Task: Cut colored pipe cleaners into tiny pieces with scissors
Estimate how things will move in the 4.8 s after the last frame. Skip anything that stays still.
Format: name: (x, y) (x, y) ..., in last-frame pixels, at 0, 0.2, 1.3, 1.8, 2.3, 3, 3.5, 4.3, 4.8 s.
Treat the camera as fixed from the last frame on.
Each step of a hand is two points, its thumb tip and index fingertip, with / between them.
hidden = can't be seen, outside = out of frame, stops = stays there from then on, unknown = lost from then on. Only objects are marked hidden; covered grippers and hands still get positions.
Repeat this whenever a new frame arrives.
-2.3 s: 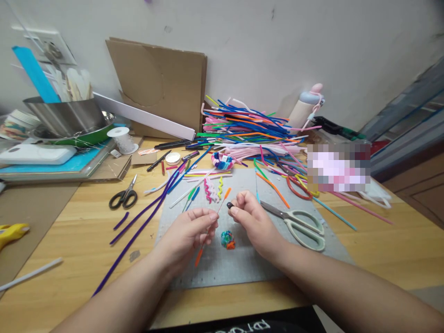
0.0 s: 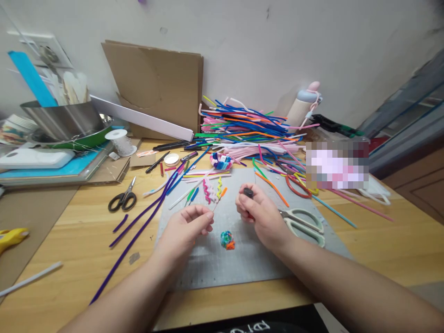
red lighter with black top: (248, 194) (255, 193) (237, 212) (285, 172) (260, 163) (268, 178) (245, 203) (253, 194) (261, 191)
orange pipe cleaner with thin middle: (211, 214) (215, 215) (217, 222) (252, 189) (248, 192) (245, 189) stops
blue pipe cleaner with thin middle: (189, 203) (189, 203) (189, 203) (189, 203) (189, 203) (189, 203) (186, 210) (221, 219) (228, 225)
left hand: (218, 213)/(212, 219) (219, 218)/(213, 221) (211, 227)/(213, 229) (201, 213)/(204, 206) (205, 211)/(208, 207) (178, 193)/(178, 190) (184, 215)/(182, 218) (213, 226)/(210, 231) (227, 229)/(222, 235)
right hand: (240, 193)/(242, 194) (237, 192)/(237, 195) (234, 217)/(233, 220) (275, 178)/(277, 181) (255, 171)/(255, 173) (255, 174)/(258, 182) (231, 208)/(242, 214) (239, 198)/(238, 199) (246, 194)/(246, 195)

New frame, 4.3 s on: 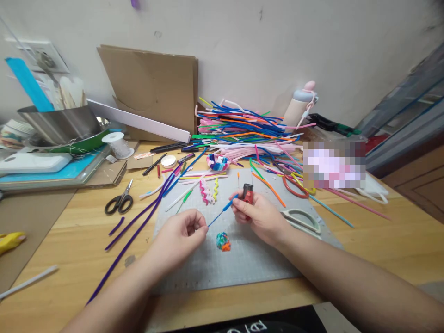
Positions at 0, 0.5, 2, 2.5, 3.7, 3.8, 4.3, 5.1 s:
red lighter with black top: (248, 195) (254, 193) (229, 215) (229, 215) (230, 215) (229, 215) (228, 215) (229, 251)
blue pipe cleaner with thin middle: (212, 222) (219, 228) (223, 226) (224, 226) (223, 228) (223, 228) (219, 222) (209, 216)
left hand: (208, 229)/(205, 233) (220, 232)/(217, 237) (229, 233)/(223, 240) (230, 234)/(224, 242) (230, 236)/(224, 245) (229, 234)/(225, 245) (227, 229)/(220, 233) (220, 222)/(218, 222)
right hand: (233, 200)/(232, 200) (240, 195)/(240, 196) (227, 215)/(232, 218) (227, 217)/(236, 218) (228, 213)/(236, 219) (228, 213)/(235, 219) (225, 215)/(233, 220) (229, 271)/(234, 248)

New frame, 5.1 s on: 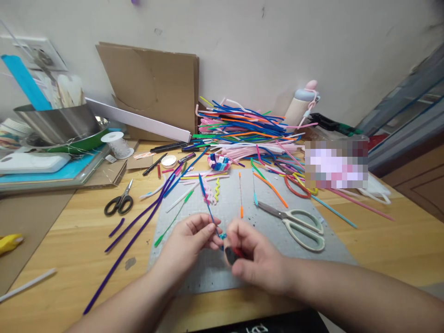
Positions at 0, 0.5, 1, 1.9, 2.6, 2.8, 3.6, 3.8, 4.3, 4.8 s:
red lighter with black top: (233, 254) (230, 216) stops
blue pipe cleaner with thin middle: (212, 217) (224, 226) (228, 229) (227, 229) (226, 229) stops
left hand: (223, 223)/(221, 224) (236, 238)/(228, 245) (238, 241)/(229, 248) (239, 242)/(231, 251) (237, 241)/(233, 252) (238, 242)/(234, 253) (236, 241)/(231, 249) (237, 242)/(227, 247) (237, 244)/(232, 252) (238, 244)/(233, 252)
right hand: (234, 275)/(238, 250) (228, 216)/(233, 220) (230, 217)/(238, 220) (229, 220)/(235, 222) (229, 219)/(235, 221) (230, 218)/(236, 222) (231, 214)/(236, 221) (231, 212)/(236, 219) (230, 215)/(237, 220) (229, 217)/(235, 220)

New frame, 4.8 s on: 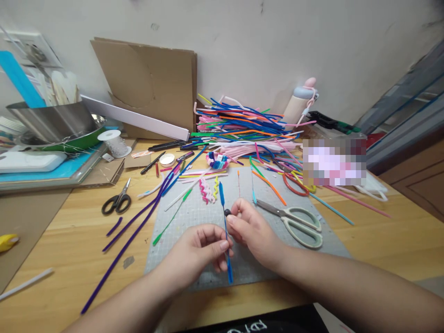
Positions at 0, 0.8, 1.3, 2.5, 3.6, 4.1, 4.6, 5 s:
red lighter with black top: (229, 214) (230, 213) (230, 214) (230, 219) (256, 186) (262, 187) (246, 197) (250, 193)
blue pipe cleaner with thin middle: (226, 230) (225, 232) (227, 233) (194, 206) (223, 195) (220, 182) (230, 192) (230, 192)
left hand: (237, 242)/(231, 250) (236, 243)/(227, 248) (238, 245)/(227, 248) (209, 212)/(204, 216) (193, 200)/(190, 198) (190, 200)/(187, 203) (200, 208)/(198, 212) (200, 209)/(198, 213)
right hand: (227, 215)/(233, 218) (228, 212)/(234, 218) (228, 217)/(235, 220) (217, 227)/(224, 230) (246, 196)/(251, 197) (260, 171)/(261, 184) (243, 195)/(249, 199) (246, 193)/(253, 197)

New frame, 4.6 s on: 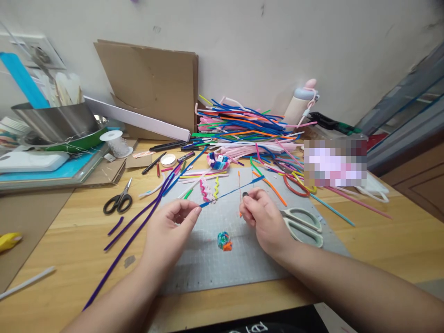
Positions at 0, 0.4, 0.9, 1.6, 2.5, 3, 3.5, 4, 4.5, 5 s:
red lighter with black top: (246, 197) (250, 194) (243, 198) (242, 200) (232, 207) (233, 207) (233, 210) (235, 206) (249, 196) (254, 194)
blue pipe cleaner with thin middle: (230, 192) (231, 192) (233, 194) (234, 195) (238, 199) (236, 190) (242, 196) (242, 197) (239, 195) (238, 194)
left hand: (200, 208)/(198, 212) (201, 209)/(198, 213) (201, 210)/(199, 213) (203, 209)/(201, 214) (206, 213)/(204, 217) (207, 209)/(203, 223) (211, 210)/(207, 227) (211, 210)/(208, 227) (208, 209)/(205, 226) (208, 210)/(205, 226)
right hand: (244, 195)/(249, 199) (246, 193)/(254, 197) (240, 197)/(246, 200) (239, 200)/(245, 204) (228, 211)/(235, 211) (227, 210)/(235, 211) (228, 215)/(235, 213) (230, 212)/(236, 210) (245, 198)/(250, 201) (252, 194)/(258, 198)

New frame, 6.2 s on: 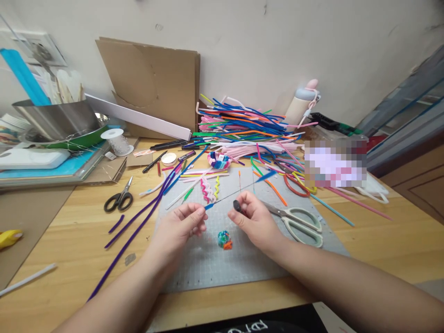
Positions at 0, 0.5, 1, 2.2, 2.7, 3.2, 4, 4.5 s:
red lighter with black top: (239, 207) (286, 180) (284, 180) (258, 198) (256, 196) (256, 196) (250, 197) (254, 199)
blue pipe cleaner with thin middle: (239, 190) (237, 190) (237, 196) (224, 192) (228, 195) stops
right hand: (226, 211)/(237, 209) (272, 175)/(266, 174) (266, 177)/(266, 180) (259, 184)/(254, 197) (257, 183)/(256, 195) (256, 184)/(256, 195) (246, 194)/(252, 200) (251, 190)/(254, 200)

